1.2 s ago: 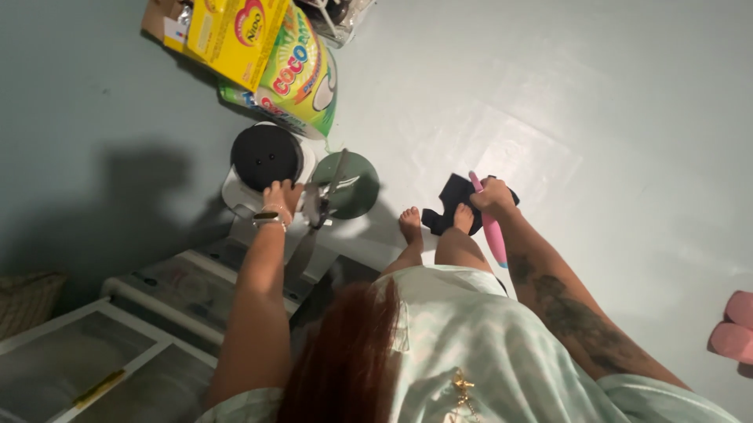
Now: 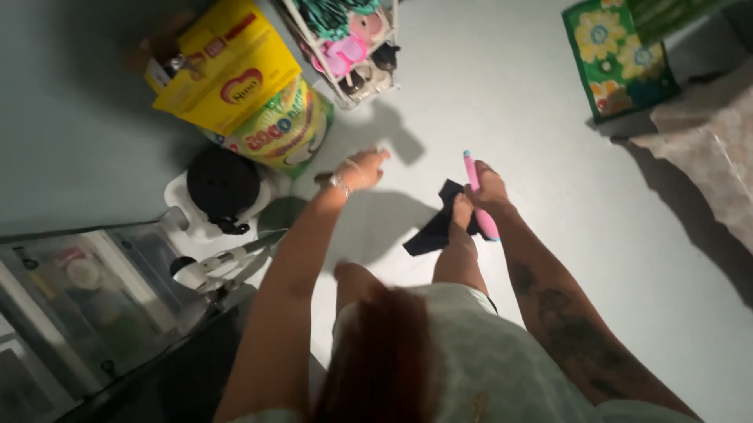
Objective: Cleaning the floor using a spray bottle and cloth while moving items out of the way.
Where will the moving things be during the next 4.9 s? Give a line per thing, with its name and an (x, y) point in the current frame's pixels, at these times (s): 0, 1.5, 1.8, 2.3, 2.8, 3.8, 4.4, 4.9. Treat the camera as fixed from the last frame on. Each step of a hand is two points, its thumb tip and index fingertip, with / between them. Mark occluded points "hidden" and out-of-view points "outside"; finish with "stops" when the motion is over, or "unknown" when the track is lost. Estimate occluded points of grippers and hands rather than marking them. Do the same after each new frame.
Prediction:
pink spray bottle: (482, 209) (462, 94) (473, 200) (481, 206) (460, 248) (510, 312) (459, 274) (475, 308)
left hand: (378, 170)/(385, 154) (360, 104)/(365, 84) (343, 113)/(349, 99) (355, 154)/(361, 141) (376, 138)/(388, 120) (412, 179)/(428, 158) (341, 188)/(353, 169) (363, 176)/(372, 159)
right hand: (465, 190)/(473, 164) (451, 74)/(468, 52) (465, 168)/(483, 157) (477, 181)/(495, 163) (459, 220)/(481, 205) (503, 286)/(523, 266) (454, 249)/(470, 237) (474, 277)/(491, 266)

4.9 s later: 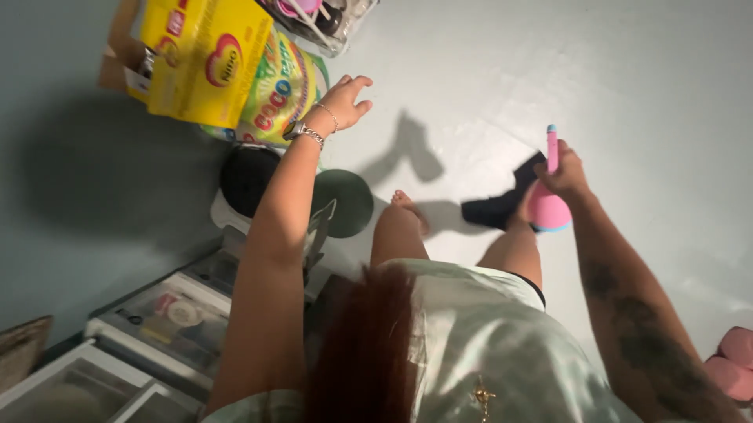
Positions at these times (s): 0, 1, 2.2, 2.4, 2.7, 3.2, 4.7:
pink spray bottle: (551, 197) (621, 98) outside outside outside outside outside
left hand: (371, 107)/(373, 85) outside outside outside outside outside outside
right hand: (537, 165)/(551, 145) (606, 53)/(608, 45) outside outside outside outside outside

